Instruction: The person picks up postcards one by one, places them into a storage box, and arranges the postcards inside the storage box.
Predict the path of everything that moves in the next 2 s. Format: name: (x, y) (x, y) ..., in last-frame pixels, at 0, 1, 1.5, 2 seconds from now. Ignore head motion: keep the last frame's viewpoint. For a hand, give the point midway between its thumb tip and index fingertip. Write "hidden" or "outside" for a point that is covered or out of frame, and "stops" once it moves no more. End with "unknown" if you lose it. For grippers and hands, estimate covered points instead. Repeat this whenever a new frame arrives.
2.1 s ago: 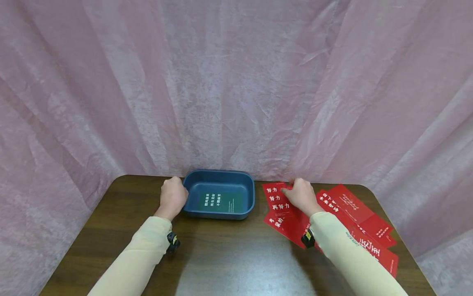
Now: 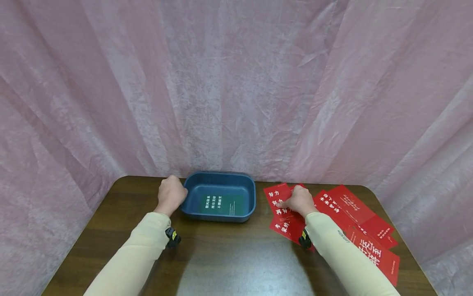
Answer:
red postcard reading 努力努力再努力: (282, 201) (282, 200) (284, 193) (281, 184)
right hand: (283, 200) (286, 192) (286, 183) (282, 175)

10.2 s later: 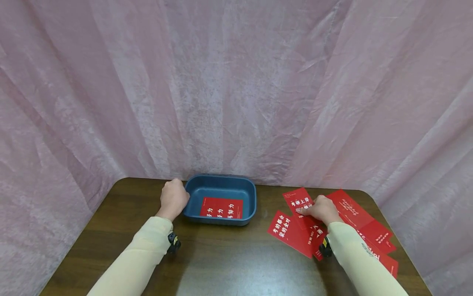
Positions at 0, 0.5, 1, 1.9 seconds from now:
red postcard reading 考研上岸一切顺遂: (303, 206) (303, 205) (302, 203) (301, 194)
right hand: (304, 209) (303, 205) (305, 200) (304, 185)

